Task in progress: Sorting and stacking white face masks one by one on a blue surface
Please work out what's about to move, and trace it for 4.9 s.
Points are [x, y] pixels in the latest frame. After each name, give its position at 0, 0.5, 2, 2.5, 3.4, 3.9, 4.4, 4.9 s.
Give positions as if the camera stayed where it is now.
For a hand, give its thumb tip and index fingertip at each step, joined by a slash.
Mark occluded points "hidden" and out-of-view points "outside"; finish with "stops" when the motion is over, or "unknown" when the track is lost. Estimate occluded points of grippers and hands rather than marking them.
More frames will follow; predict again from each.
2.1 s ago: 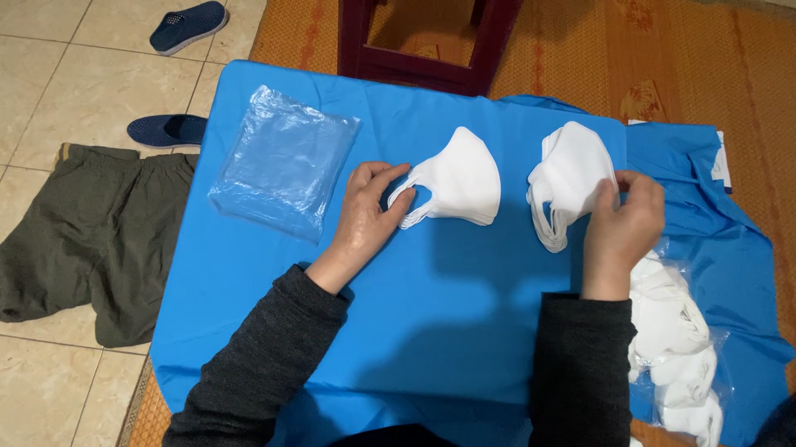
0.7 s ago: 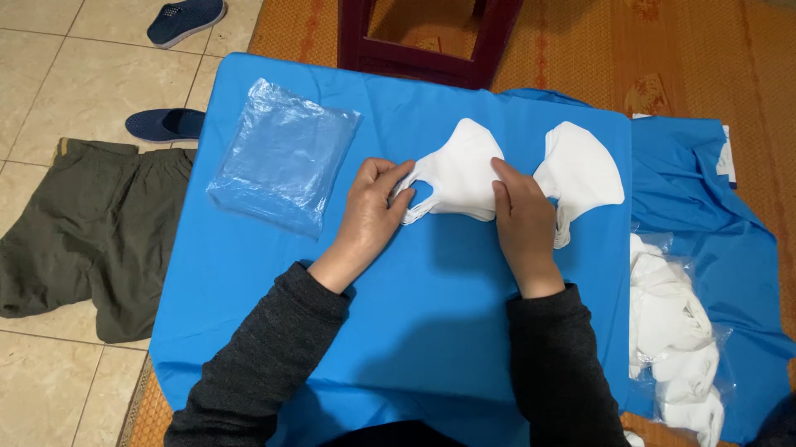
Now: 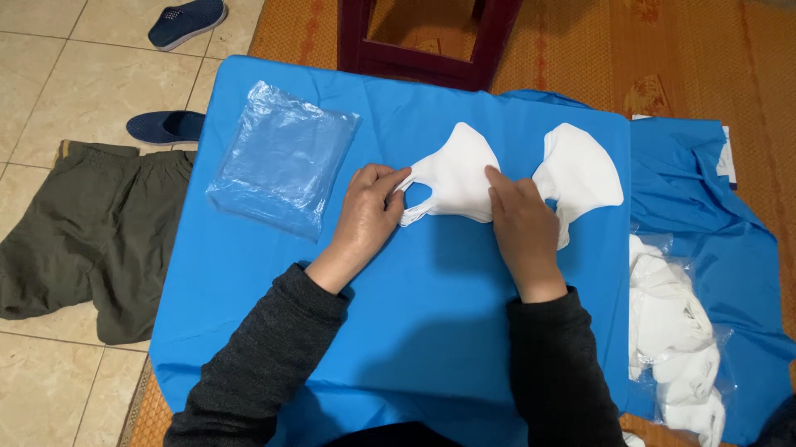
white face mask: [581, 168] [581, 168] [561, 152] [479, 162] [461, 171] stops
left hand: [398, 194]/[410, 172] [411, 194]/[407, 161] [417, 190]/[412, 158] [418, 195]/[409, 147] [404, 195]/[410, 171] [410, 196]/[406, 165] stops
right hand: [496, 193]/[490, 170] [585, 187]/[638, 156] [596, 176]/[602, 169] [517, 186]/[524, 155] [496, 192]/[483, 174] [542, 179]/[541, 158] [591, 187]/[633, 162] [591, 191]/[622, 163]

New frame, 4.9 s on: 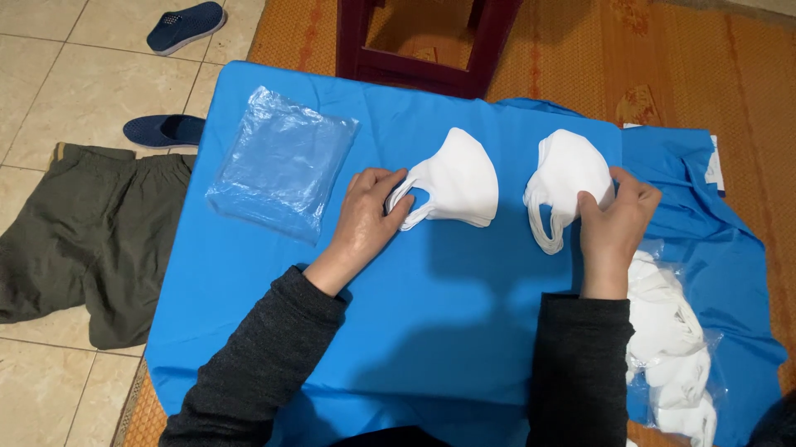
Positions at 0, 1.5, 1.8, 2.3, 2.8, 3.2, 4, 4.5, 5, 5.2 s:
white face mask: [572, 171] [466, 172] [460, 176] [459, 175] [459, 175] [459, 175] [459, 175] [459, 175] hidden hidden
white face mask: hidden [574, 173] [574, 173] [574, 173] [574, 173] [574, 173] [568, 171] [558, 167] [472, 166] [465, 172]
left hand: [409, 198]/[404, 169] [402, 191]/[407, 167] [399, 193]/[406, 173] [399, 196]/[407, 177] [411, 197]/[403, 170] [411, 194]/[404, 164] [411, 195]/[406, 165] [419, 198]/[413, 159] [402, 189]/[400, 150] [402, 189]/[407, 162]
right hand: [586, 197]/[616, 170] [500, 189]/[507, 166] [495, 192]/[495, 171] [491, 193]/[484, 176] [540, 182]/[544, 160] [574, 195]/[621, 171] [573, 197]/[607, 165] [594, 184]/[603, 179] [508, 188]/[520, 159] [501, 186]/[507, 162]

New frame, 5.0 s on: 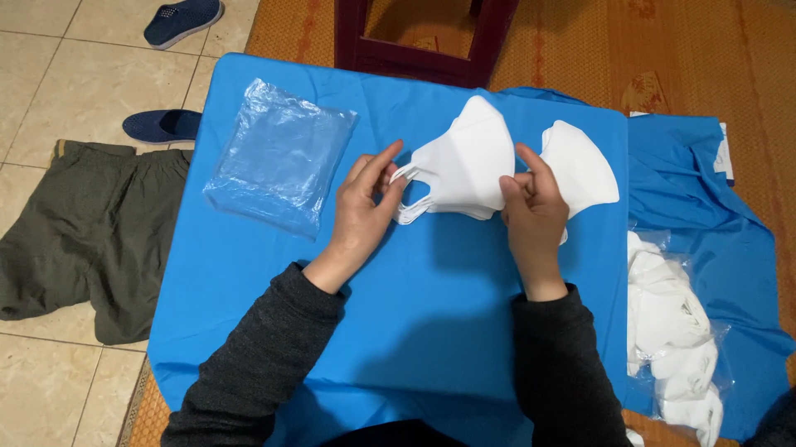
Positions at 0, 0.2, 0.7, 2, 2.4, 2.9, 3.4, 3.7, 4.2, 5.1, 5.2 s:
white face mask: [578, 164] [578, 164] [578, 164] [572, 161] [570, 161] [572, 148] [473, 159] [466, 166] stops
left hand: [401, 182]/[398, 142] [401, 182]/[405, 155] [396, 193]/[413, 168] [414, 193]/[408, 158] [414, 193]/[409, 159] [419, 192]/[410, 150] [405, 186]/[402, 147] [403, 187]/[409, 162] [400, 193]/[410, 166] [412, 190]/[402, 155] [412, 190]/[403, 155]
right hand: [509, 180]/[521, 150] [501, 178]/[507, 153] [496, 191]/[485, 172] [576, 189]/[619, 157] [578, 188]/[611, 157] [607, 173]/[613, 169] [509, 182]/[523, 150] [501, 183]/[506, 154] [497, 189]/[484, 168] [579, 187]/[622, 166] [579, 187]/[619, 164]

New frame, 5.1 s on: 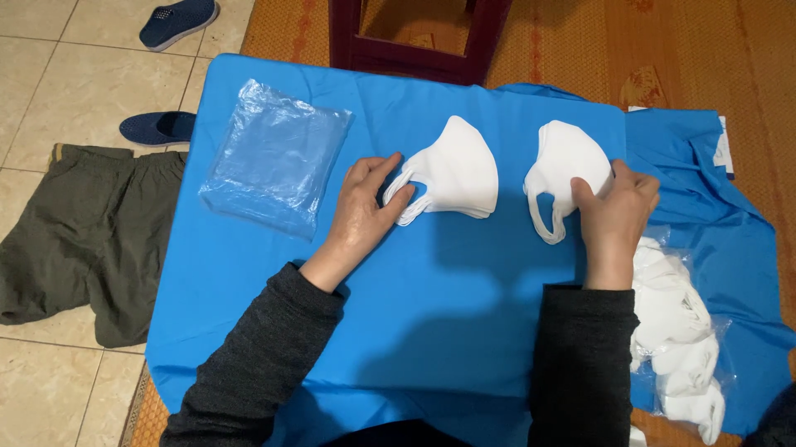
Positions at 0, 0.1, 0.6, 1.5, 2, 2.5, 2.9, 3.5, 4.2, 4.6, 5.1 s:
white face mask: [570, 163] [570, 162] [561, 152] [464, 160] [458, 163] [458, 165] [458, 165] [458, 165] [458, 165] hidden hidden
white face mask: hidden hidden hidden [572, 164] [572, 164] [572, 164] [572, 164] [567, 161] [568, 145] [466, 169] [460, 164]
left hand: [409, 189]/[398, 154] [409, 189]/[398, 154] [415, 190]/[402, 148] [398, 183]/[394, 146] [402, 193]/[404, 158] [395, 192]/[406, 164] [411, 189]/[400, 146] [407, 188]/[401, 147] [417, 192]/[408, 151] [424, 202]/[414, 151] [400, 186]/[404, 155]
right hand: [577, 183]/[620, 161] [576, 183]/[617, 159] [601, 167]/[606, 162] [501, 177]/[511, 149] [496, 181]/[488, 156] [498, 185]/[485, 165] [589, 176]/[618, 144] [587, 181]/[615, 148] [607, 168]/[614, 160] [507, 186]/[509, 170] [498, 176]/[505, 152]

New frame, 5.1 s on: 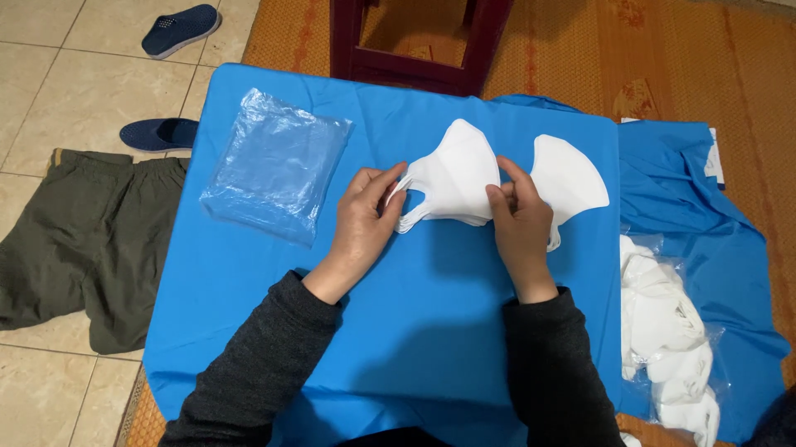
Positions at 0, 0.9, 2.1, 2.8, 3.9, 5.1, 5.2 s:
white face mask: [567, 176] [567, 176] [567, 176] [561, 176] [471, 173] [457, 175] [456, 175]
left hand: [398, 193]/[402, 163] [394, 199]/[405, 175] [411, 196]/[403, 158] [411, 196]/[402, 159] [410, 199]/[402, 154] [419, 200]/[405, 165] [417, 202]/[403, 164]
right hand: [494, 184]/[502, 161] [488, 193]/[477, 172] [569, 192]/[611, 160] [579, 189]/[599, 173] [510, 189]/[518, 161] [492, 183]/[487, 166] [493, 184]/[485, 167]

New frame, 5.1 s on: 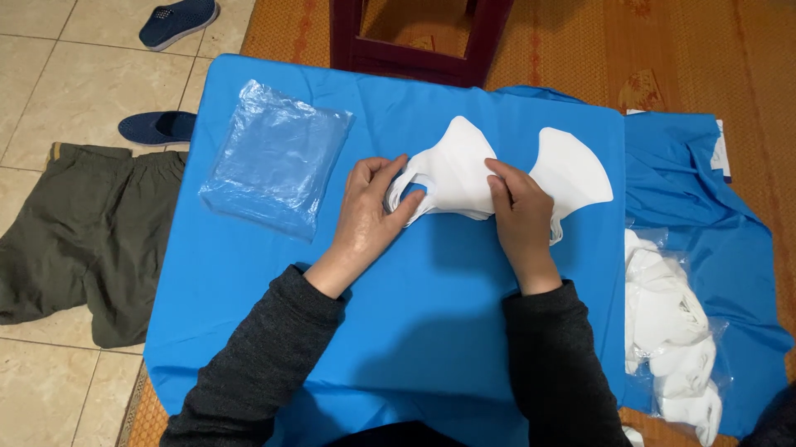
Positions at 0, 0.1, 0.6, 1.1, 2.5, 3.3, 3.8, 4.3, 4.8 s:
white face mask: [570, 169] [570, 169] [570, 169] [570, 169] [574, 153] [466, 162] [458, 167] stops
left hand: [419, 193]/[404, 158] [417, 195]/[403, 157] [400, 194]/[404, 161] [410, 190]/[402, 158] [412, 191]/[401, 155] [403, 186]/[401, 150] [412, 199]/[408, 149] [405, 195]/[408, 152] [415, 194]/[407, 152]
right hand: [494, 176]/[488, 159] [495, 177]/[486, 160] [492, 183]/[484, 163] [569, 185]/[611, 151] [610, 171]/[617, 163] [508, 180]/[513, 154] [492, 187]/[485, 162] [538, 172]/[538, 159] [583, 187]/[618, 152]

